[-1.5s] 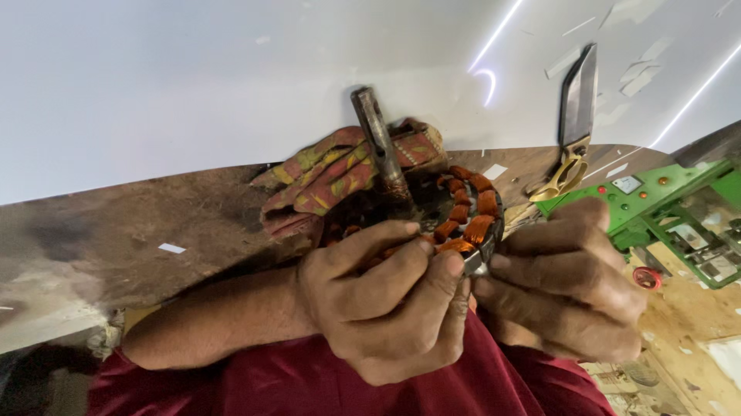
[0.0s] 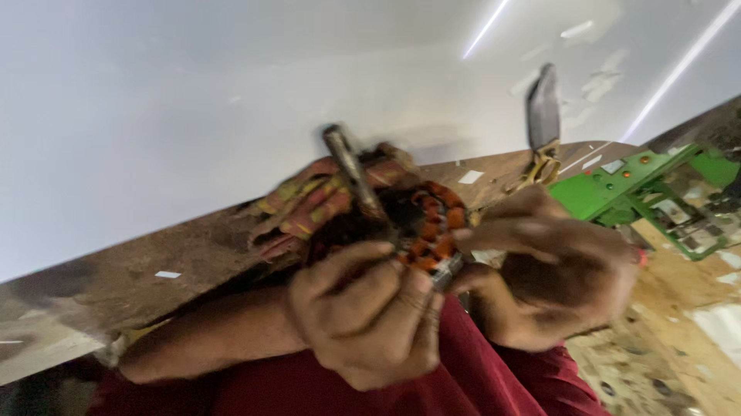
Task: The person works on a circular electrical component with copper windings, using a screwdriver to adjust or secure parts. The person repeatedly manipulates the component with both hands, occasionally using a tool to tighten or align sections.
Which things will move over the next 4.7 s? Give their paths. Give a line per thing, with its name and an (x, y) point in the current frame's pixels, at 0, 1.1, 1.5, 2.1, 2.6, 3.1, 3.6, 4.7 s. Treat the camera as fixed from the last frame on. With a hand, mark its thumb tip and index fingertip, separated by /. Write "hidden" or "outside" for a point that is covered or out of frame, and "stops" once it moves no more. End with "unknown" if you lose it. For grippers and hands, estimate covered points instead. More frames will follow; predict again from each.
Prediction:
copper-wound stator with metal shaft: (391, 237) (384, 246) (386, 245) (380, 237) (381, 235) (378, 235) (384, 231) (360, 218)
small white insulation paper piece: hidden hidden hidden hidden (440, 295) (492, 276) (449, 268) (434, 254)
left hand: (437, 293)/(432, 297) (415, 279)/(417, 291) (423, 283)/(421, 288) (403, 269)/(423, 277) (415, 293)/(425, 304) (414, 266)/(427, 287) (416, 269)/(430, 276) (410, 256)/(418, 257)
right hand: (487, 269)/(536, 245) (578, 134)/(590, 129) (417, 263)/(433, 258) (420, 257)/(426, 255) (432, 305)/(462, 303) (445, 322)/(475, 288) (460, 292)/(470, 277) (426, 280)/(439, 274)

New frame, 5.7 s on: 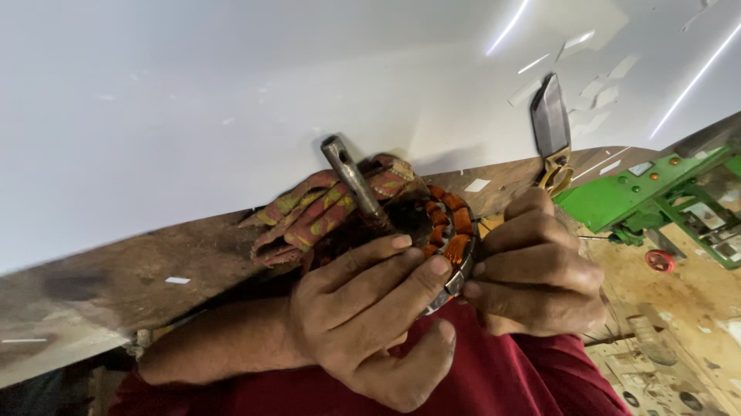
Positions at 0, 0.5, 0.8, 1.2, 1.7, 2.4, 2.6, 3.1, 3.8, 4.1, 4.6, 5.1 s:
copper-wound stator with metal shaft: (403, 245) (401, 244) (395, 242) (419, 256) (435, 261) (424, 246) (424, 277) (462, 274) (430, 268) (422, 256) (410, 249) (398, 264)
left hand: (435, 308)/(444, 325) (437, 306)/(436, 314) (433, 302)/(436, 308) (455, 310)/(456, 252) (469, 313)/(476, 282) (459, 307)/(466, 273) (461, 313)/(468, 285) (475, 270)/(476, 241) (422, 276)/(417, 281) (429, 267)/(436, 283) (433, 272)/(442, 279) (430, 289)/(439, 299)
right hand: (460, 319)/(469, 297) (463, 297)/(541, 227) (470, 294)/(541, 227) (444, 279)/(498, 277) (449, 288)/(484, 275) (481, 288)/(498, 281) (470, 291)/(490, 277) (585, 156)/(598, 142) (574, 236)/(582, 230) (446, 253)/(460, 237) (442, 248)/(452, 239) (465, 294)/(483, 287)

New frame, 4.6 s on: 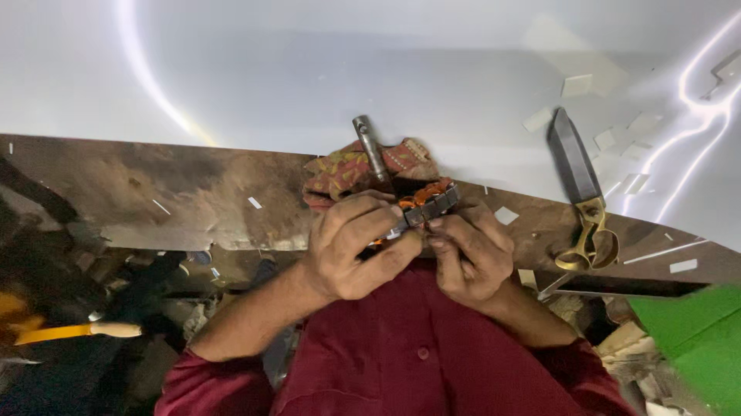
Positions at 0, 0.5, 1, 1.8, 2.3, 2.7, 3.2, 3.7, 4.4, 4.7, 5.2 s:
copper-wound stator with metal shaft: (403, 214) (382, 205) (354, 189) (374, 184) (369, 177) (366, 172) (365, 176) (366, 179) (386, 202) (385, 219) (400, 230)
small white insulation paper piece: hidden (443, 243) (446, 234) (437, 226) (433, 221) (434, 220) (416, 210) hidden hidden hidden hidden
left hand: (417, 238)/(419, 237) (404, 238)/(404, 235) (386, 223)/(384, 217) (391, 221)/(398, 216) (389, 206)/(398, 205) (383, 200)/(393, 197) (375, 209)/(382, 211) (362, 216)/(368, 220) (392, 230)/(376, 241) (394, 238)/(369, 235) (406, 230)/(381, 192)
right hand: (436, 230)/(444, 220) (437, 259)/(454, 254) (542, 301)/(530, 274) (435, 245)/(454, 233) (427, 237)/(436, 231) (424, 241)/(431, 230) (402, 234)/(412, 218) (408, 215)/(433, 203) (432, 212)/(445, 183) (418, 219)/(427, 187) (650, 161)/(675, 148)

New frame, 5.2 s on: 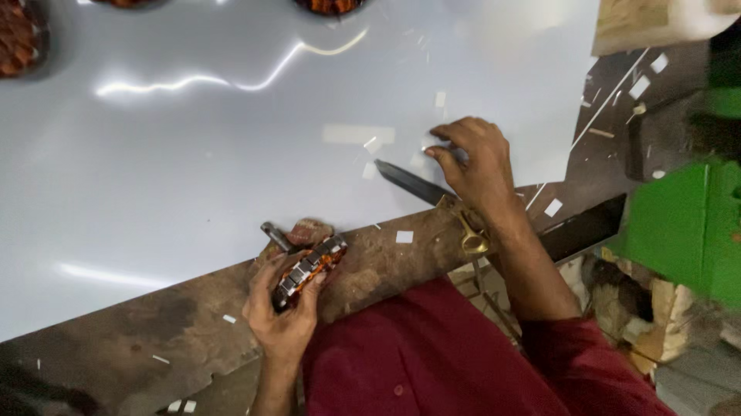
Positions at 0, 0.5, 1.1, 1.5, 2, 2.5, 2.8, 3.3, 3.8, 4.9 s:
copper-wound stator with metal shaft: (309, 270) (302, 264) (300, 258) (304, 261) (281, 261) (257, 247) (270, 254) (279, 248) (283, 250) (293, 250)
small white insulation paper piece: hidden hidden hidden hidden (319, 261) (325, 251) (328, 245) (323, 253) (319, 253) (316, 252)
left hand: (317, 269)/(279, 251) (311, 270)/(302, 273) (321, 271)/(310, 273) (317, 264)/(308, 274) (296, 271)/(293, 275) (266, 257)/(271, 260) (283, 261)/(284, 266) (291, 251)/(296, 255) (294, 253)/(298, 260) (312, 255)/(305, 269)
right hand: (437, 149)/(439, 136) (352, 245)/(350, 237) (325, 269)/(322, 254) (339, 271)/(331, 262) (318, 270)/(323, 259) (305, 264)/(309, 243) (329, 246)/(342, 236) (327, 254)/(335, 249) (317, 263)/(328, 256) (319, 266)/(320, 259)

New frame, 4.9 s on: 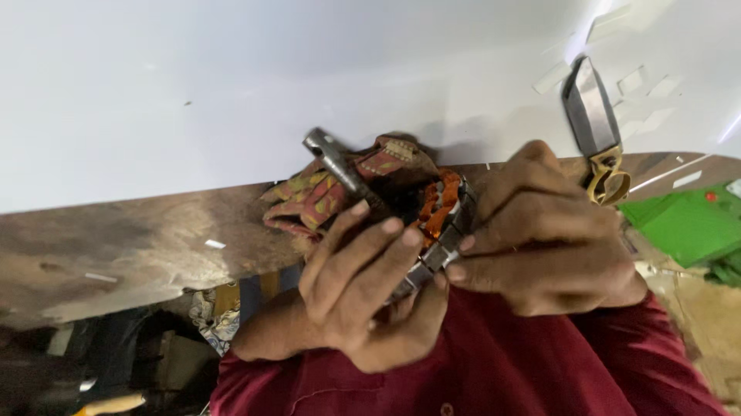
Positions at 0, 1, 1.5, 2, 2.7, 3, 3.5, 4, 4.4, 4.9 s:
copper-wound stator with metal shaft: (403, 237) (394, 241) (384, 221) (374, 217) (422, 256) (435, 259) (463, 228) (415, 252) (346, 265) (406, 309)
small white insulation paper piece: (450, 260) (451, 283) hidden hidden hidden hidden hidden hidden hidden hidden
left hand: (448, 268)/(430, 287) (426, 291)/(406, 246) (387, 259)/(377, 228) (391, 261)/(385, 224) (413, 260)/(399, 240) (429, 271)/(419, 236) (459, 249)/(438, 193) (419, 249)/(411, 201) (346, 258)/(270, 207) (358, 347)/(328, 280)
right hand: (456, 291)/(463, 283) (458, 282)/(484, 266) (458, 244)/(480, 227) (447, 228)/(460, 216) (708, 216)/outside (529, 282)/(625, 202) outside (488, 271)/(485, 246) (467, 271)/(469, 254) (408, 320)/(413, 295)

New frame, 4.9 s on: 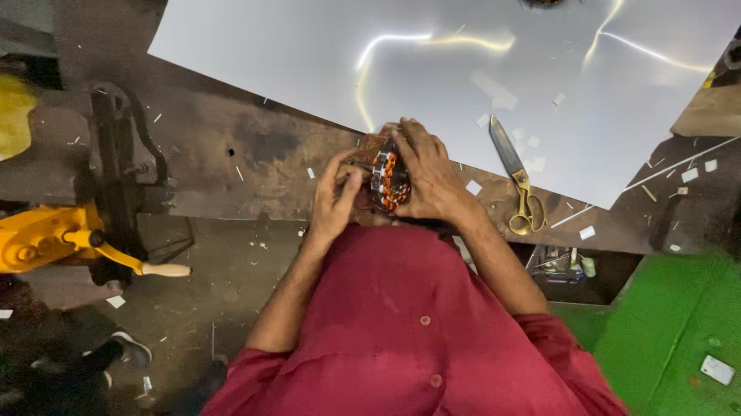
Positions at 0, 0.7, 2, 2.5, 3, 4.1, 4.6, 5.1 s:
copper-wound stator with metal shaft: (390, 173) (442, 171) (438, 172) (433, 154) (424, 147) (417, 177) stops
left hand: (358, 174)/(355, 151) (394, 190)/(404, 173) (410, 195)/(412, 163) (421, 172)/(429, 150) (423, 177)/(429, 150) (431, 160)/(426, 154) (433, 161)/(429, 157) (428, 170)/(427, 157)
right hand: (389, 216)/(395, 130) (422, 205)/(472, 145) (412, 203)/(466, 146) (414, 195)/(477, 141) (429, 160)/(435, 151) (435, 158)/(448, 159) (440, 151)/(452, 164) (438, 153)/(449, 161)

